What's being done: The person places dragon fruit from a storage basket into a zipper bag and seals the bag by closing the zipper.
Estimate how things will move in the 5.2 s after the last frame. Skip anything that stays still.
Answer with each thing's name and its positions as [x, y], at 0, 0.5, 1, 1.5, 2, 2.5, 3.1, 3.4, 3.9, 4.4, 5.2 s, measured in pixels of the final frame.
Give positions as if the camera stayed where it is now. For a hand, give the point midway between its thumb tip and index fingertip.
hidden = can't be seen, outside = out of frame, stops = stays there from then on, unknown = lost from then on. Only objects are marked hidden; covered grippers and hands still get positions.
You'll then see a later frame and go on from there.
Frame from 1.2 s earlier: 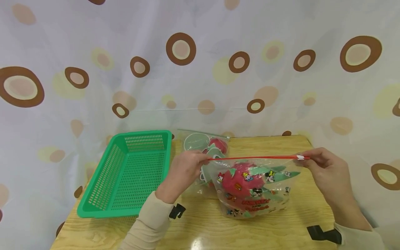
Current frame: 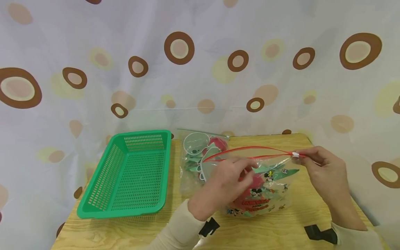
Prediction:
left hand: [256, 167] [288, 167] [303, 169] [302, 159] [302, 159] [298, 157] [289, 157] [287, 157] [279, 157] [281, 157] [266, 156]
right hand: [299, 153] [300, 153] [302, 154] [301, 157] [302, 158] [302, 157] [303, 158] stops

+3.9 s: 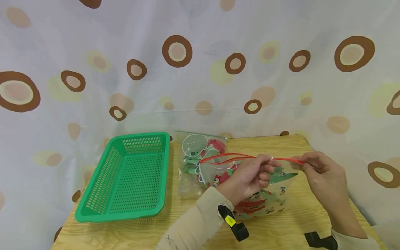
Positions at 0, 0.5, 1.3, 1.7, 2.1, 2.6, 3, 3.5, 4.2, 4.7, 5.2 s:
cartoon-printed red-zipper bag of dragon fruit: [251, 186] [252, 188] [253, 187] [253, 188] [253, 188] [252, 188] [252, 189] [252, 189] [252, 190] [258, 191] [259, 187]
left hand: [276, 157] [279, 158] [264, 157] [257, 159] [254, 160] [245, 161] [231, 162] [214, 161] [211, 168] [235, 184] [243, 183]
right hand: [300, 159] [300, 161] [300, 161] [299, 162] [299, 162] [300, 162] [301, 163] [303, 164] [302, 166] [291, 175] [278, 188]

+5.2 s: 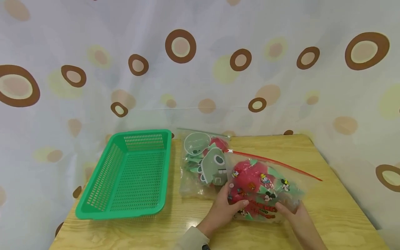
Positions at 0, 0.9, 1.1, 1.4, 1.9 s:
cartoon-printed red-zipper bag of dragon fruit: [262, 188] [263, 171] [259, 169] [258, 167] hidden
left hand: [245, 184] [245, 169] [245, 170] [248, 171] unknown
right hand: [282, 189] [270, 177] [272, 175] [275, 170] unknown

